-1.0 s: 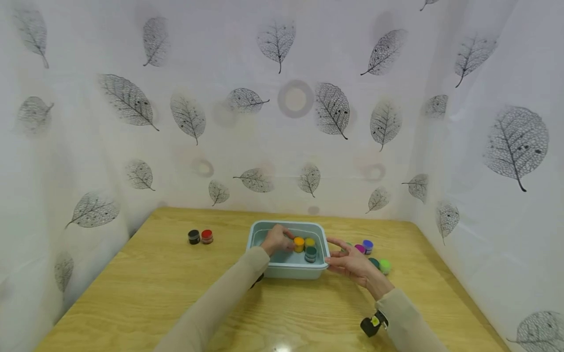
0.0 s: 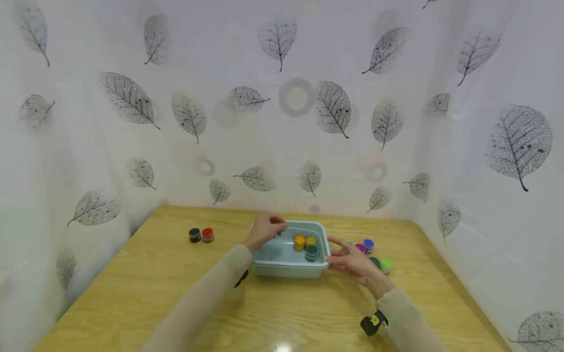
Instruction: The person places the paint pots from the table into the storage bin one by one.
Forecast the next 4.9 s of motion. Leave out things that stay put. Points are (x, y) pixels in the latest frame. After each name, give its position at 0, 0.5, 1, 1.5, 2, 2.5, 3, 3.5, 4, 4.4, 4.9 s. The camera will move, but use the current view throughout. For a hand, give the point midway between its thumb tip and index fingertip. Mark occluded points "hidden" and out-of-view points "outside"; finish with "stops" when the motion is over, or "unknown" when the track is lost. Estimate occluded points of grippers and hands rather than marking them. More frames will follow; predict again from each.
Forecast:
red paint pot: (208, 235) (208, 235) (208, 235) (208, 235) (208, 235) (208, 235) (209, 235) (217, 240) (217, 241) (219, 238) (224, 228)
left hand: (287, 226) (275, 219) (254, 217) (238, 220) (220, 225) (210, 228) (212, 232) (217, 237) (220, 242) (222, 238) (226, 227)

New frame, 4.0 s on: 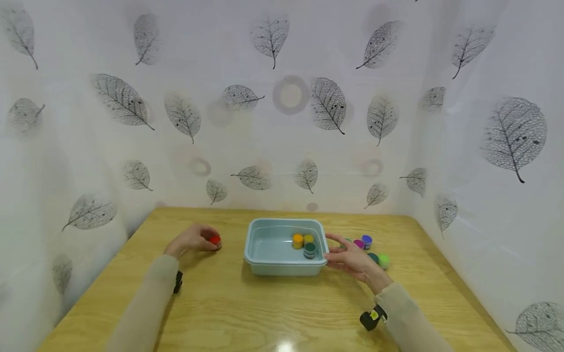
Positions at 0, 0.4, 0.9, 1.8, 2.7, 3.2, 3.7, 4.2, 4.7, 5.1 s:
red paint pot: (215, 242) (216, 238) (221, 228) (232, 220) (255, 223) (268, 226) (282, 237) (292, 245) (294, 249) (294, 249)
left hand: (218, 242) (219, 238) (223, 227) (235, 218) (259, 222) (272, 226) (285, 239) (295, 247) stops

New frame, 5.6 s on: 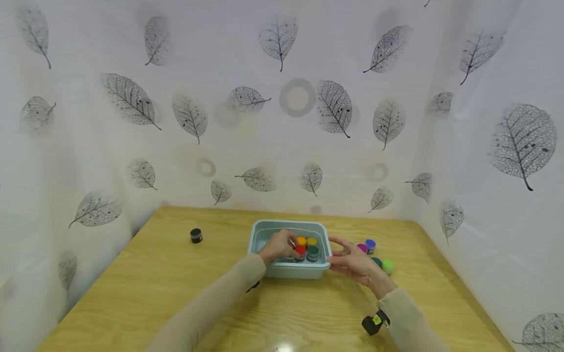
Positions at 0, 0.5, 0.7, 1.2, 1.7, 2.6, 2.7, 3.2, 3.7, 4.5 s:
left hand: (299, 253) (298, 253) (298, 251) (299, 242) (287, 225) (257, 222) (252, 221) (228, 217) (208, 215) (193, 226)

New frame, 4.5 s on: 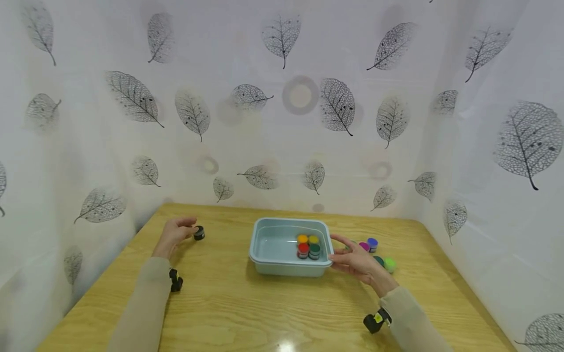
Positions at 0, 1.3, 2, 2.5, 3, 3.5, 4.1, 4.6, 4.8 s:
black paint pot: (199, 233) (203, 230) (220, 221) (233, 221) (245, 221) (256, 220) (268, 224) (279, 228) (283, 229)
left hand: (196, 223) (203, 227) (220, 220) (233, 219) (246, 219) (257, 217) (271, 223) (281, 229) (285, 230)

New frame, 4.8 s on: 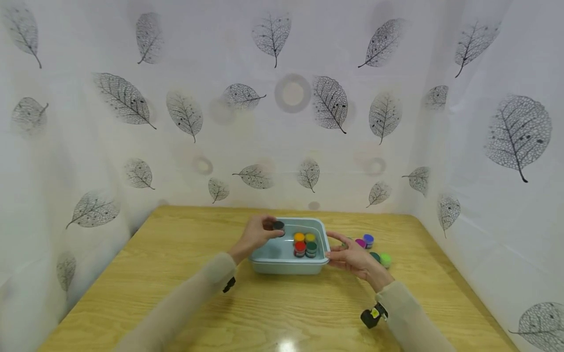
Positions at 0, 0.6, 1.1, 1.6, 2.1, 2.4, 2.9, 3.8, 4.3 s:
black paint pot: (279, 228) (284, 231) (286, 237) stops
left hand: (281, 229) (286, 232) (289, 239) (288, 240) (288, 240) (286, 239) (284, 224) (270, 217) (252, 228)
right hand: (326, 244) (326, 244) (327, 244) (327, 244) (327, 244) (326, 244) (327, 244) (333, 246) (346, 243)

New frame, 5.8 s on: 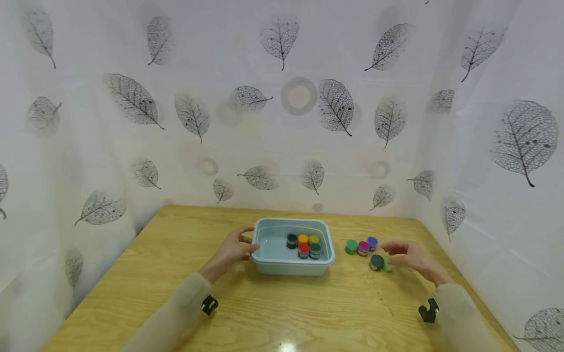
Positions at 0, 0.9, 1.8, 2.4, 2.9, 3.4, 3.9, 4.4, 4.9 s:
lime green paint pot: (389, 264) (390, 261) (370, 244) (334, 239) (325, 240) (310, 238) (301, 237) (297, 238) (293, 243)
right hand: (384, 254) (386, 261) (365, 242) (330, 239) (321, 239) (306, 238) (296, 236) (293, 237) (290, 245)

